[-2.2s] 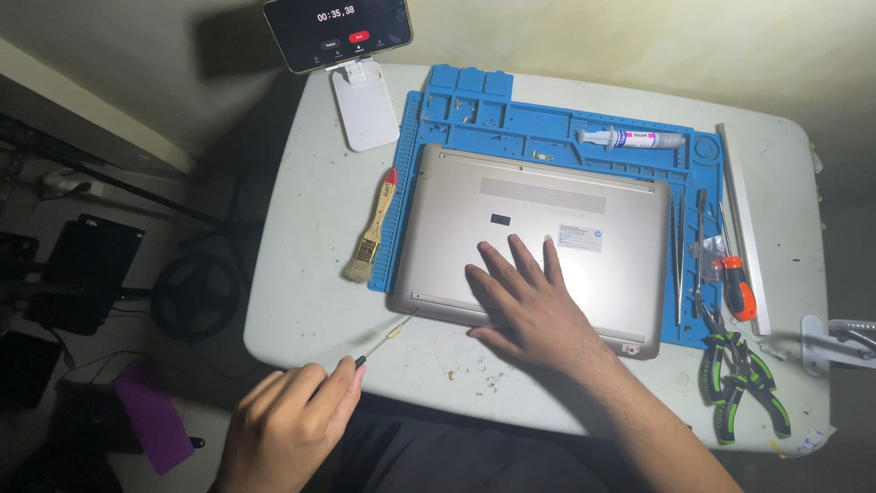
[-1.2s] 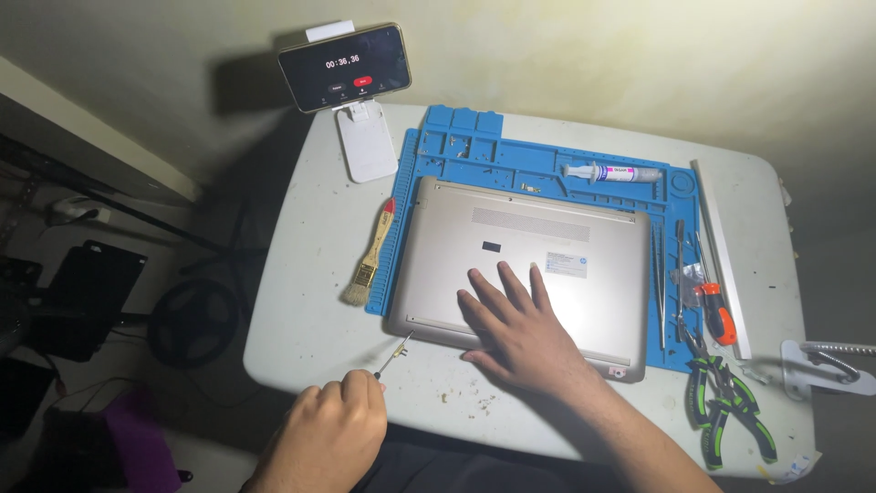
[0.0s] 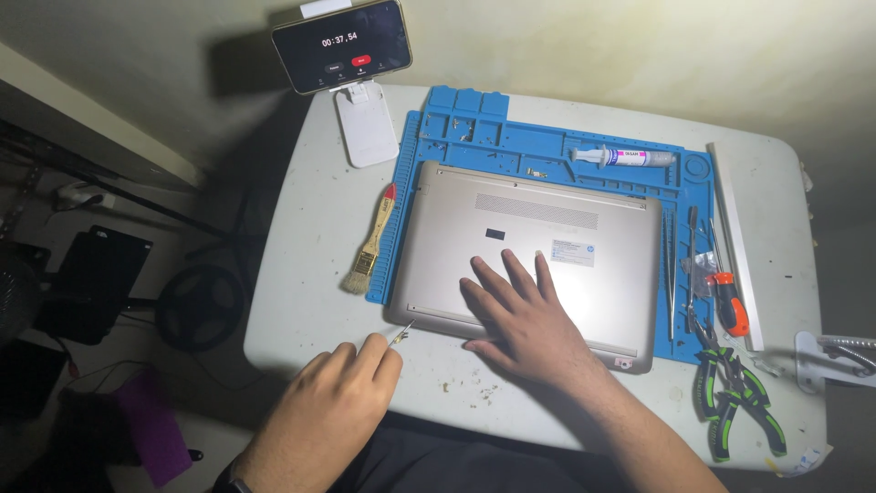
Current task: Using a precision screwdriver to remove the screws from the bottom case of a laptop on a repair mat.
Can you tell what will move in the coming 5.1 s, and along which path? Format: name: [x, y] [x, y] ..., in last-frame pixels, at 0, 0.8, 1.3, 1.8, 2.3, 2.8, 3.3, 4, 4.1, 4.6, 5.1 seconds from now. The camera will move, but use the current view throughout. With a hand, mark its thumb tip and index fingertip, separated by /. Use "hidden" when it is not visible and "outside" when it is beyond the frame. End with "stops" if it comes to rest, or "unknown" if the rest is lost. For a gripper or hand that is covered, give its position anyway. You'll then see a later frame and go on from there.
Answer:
precision screwdriver with black and blue handle: [389, 346] [379, 352] [384, 350] [385, 352] [385, 353] [383, 355] [385, 352] [387, 352] [386, 353] [386, 351] [370, 363]
left hand: [356, 363]/[372, 383] [354, 364]/[365, 386] [353, 366]/[368, 385] [352, 369]/[370, 385] [357, 368]/[372, 383] [355, 369]/[372, 379] [348, 369]/[370, 378] [350, 363]/[367, 388] [344, 367]/[364, 393] [350, 363]/[365, 388] [370, 374]/[345, 396]

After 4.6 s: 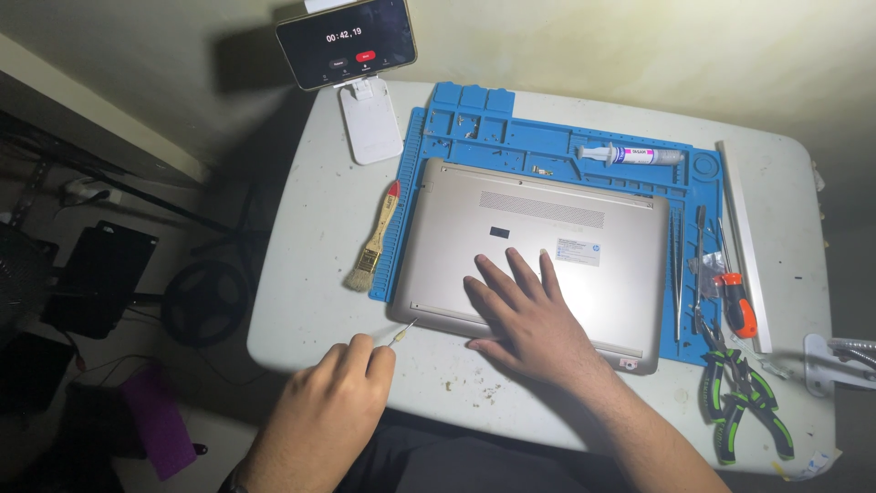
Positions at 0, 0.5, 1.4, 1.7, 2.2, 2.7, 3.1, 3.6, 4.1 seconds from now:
precision screwdriver with black and blue handle: [389, 348] [372, 359] [473, 315] [476, 312] [483, 318] [475, 322] [473, 317] [508, 302] [652, 328]
left hand: [352, 359]/[366, 385] [372, 371]/[346, 392] [469, 321]/[461, 320] [472, 317]/[464, 315] [484, 320]/[476, 321] [484, 328]/[472, 318] [480, 323]/[472, 316] [490, 309]/[490, 305] [652, 333]/[651, 320]
right hand: [466, 345]/[468, 280] [464, 352]/[469, 278] [563, 276]/[560, 272] [568, 280]/[570, 276] [529, 300]/[532, 299] [515, 307]/[515, 304] [515, 313]/[516, 288] [559, 303]/[552, 294] [648, 343]/[645, 331]

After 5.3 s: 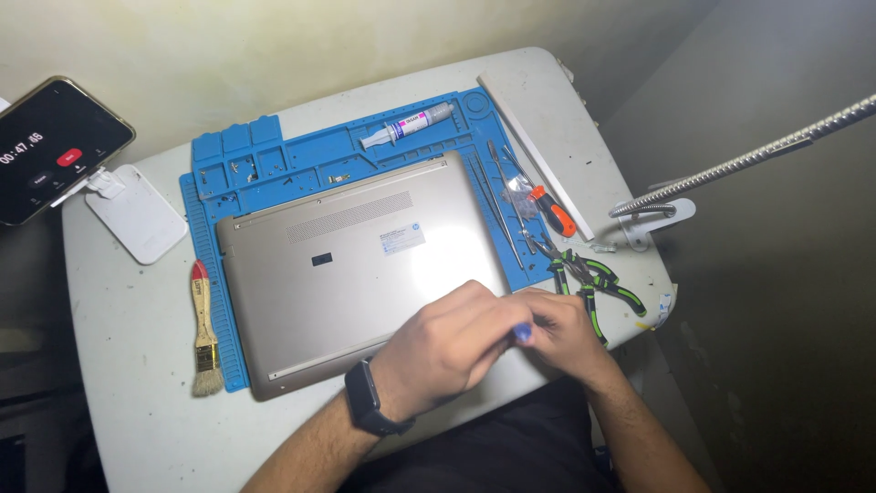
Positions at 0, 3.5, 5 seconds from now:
precision screwdriver with black and blue handle: [517, 330] [509, 365] [509, 363]
left hand: [514, 334]/[526, 331] [533, 385]/[550, 386] [539, 402]/[547, 388]

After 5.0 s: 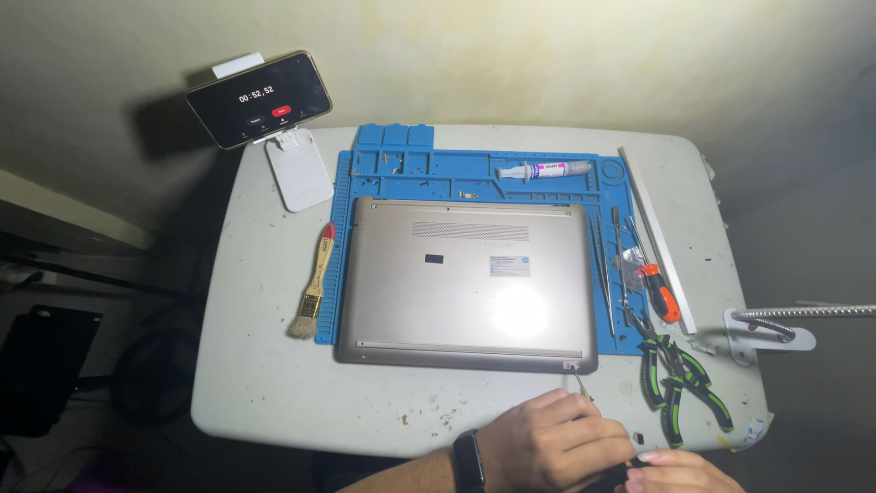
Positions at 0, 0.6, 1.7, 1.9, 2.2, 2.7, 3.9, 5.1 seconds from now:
precision screwdriver with black and blue handle: [595, 409] [595, 440] [443, 351] [443, 348] [445, 354] [440, 355] [561, 163] [602, 154]
left hand: [620, 457]/[627, 449] [622, 448]/[584, 450] [427, 338]/[416, 346] [429, 338]/[416, 345] [433, 344]/[422, 349] [429, 350]/[421, 353] [570, 145]/[566, 151] [620, 159]/[596, 161]
right hand: [643, 443]/[623, 428] [651, 423]/[639, 410] [554, 358]/[559, 356] [513, 368]/[521, 364] [491, 367]/[500, 357] [488, 367]/[498, 350] [543, 254]/[577, 227] [545, 252]/[579, 227]

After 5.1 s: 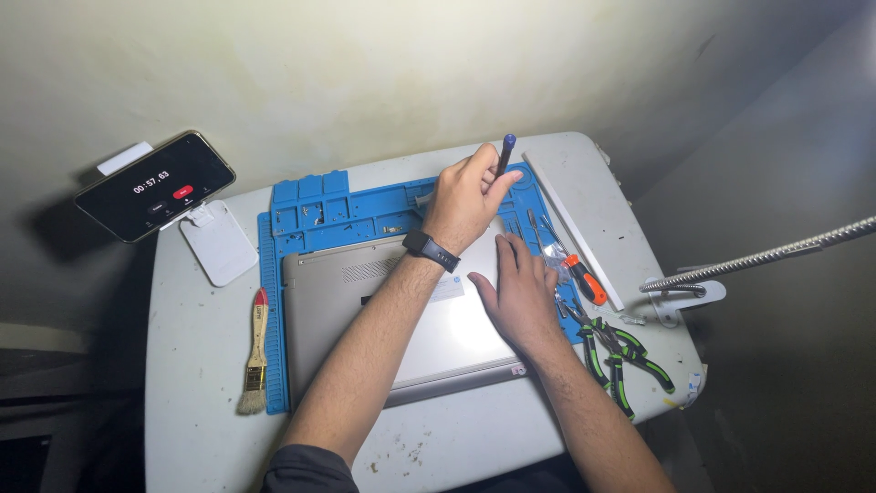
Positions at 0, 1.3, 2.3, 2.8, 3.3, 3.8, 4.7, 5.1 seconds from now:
precision screwdriver with black and blue handle: [498, 173] [224, 307] [239, 310] hidden hidden hidden [249, 297] hidden
left hand: [515, 174]/[495, 180] [221, 315]/[219, 302] [241, 311]/[230, 300] [334, 220]/[338, 222] [339, 228]/[337, 225] [333, 233]/[335, 225] [294, 215]/[299, 214] [309, 216]/[317, 205]

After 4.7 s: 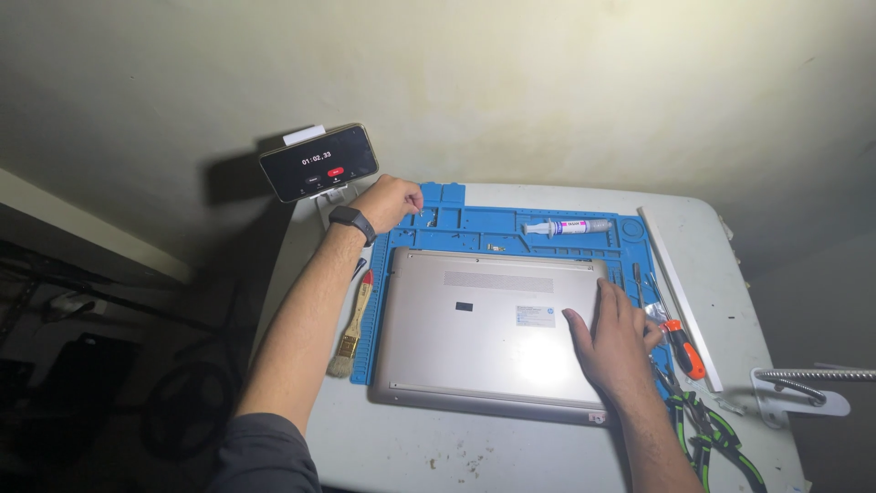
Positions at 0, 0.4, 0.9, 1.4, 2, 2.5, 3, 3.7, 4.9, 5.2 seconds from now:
left hand: [412, 212]/[416, 212] [424, 216]/[434, 208] [460, 241]/[473, 243] [470, 246]/[472, 247] [446, 241]/[449, 242] [452, 245]/[452, 247] [444, 233]/[456, 239] [449, 242]/[442, 246] [414, 232]/[432, 240] [406, 235]/[426, 240]

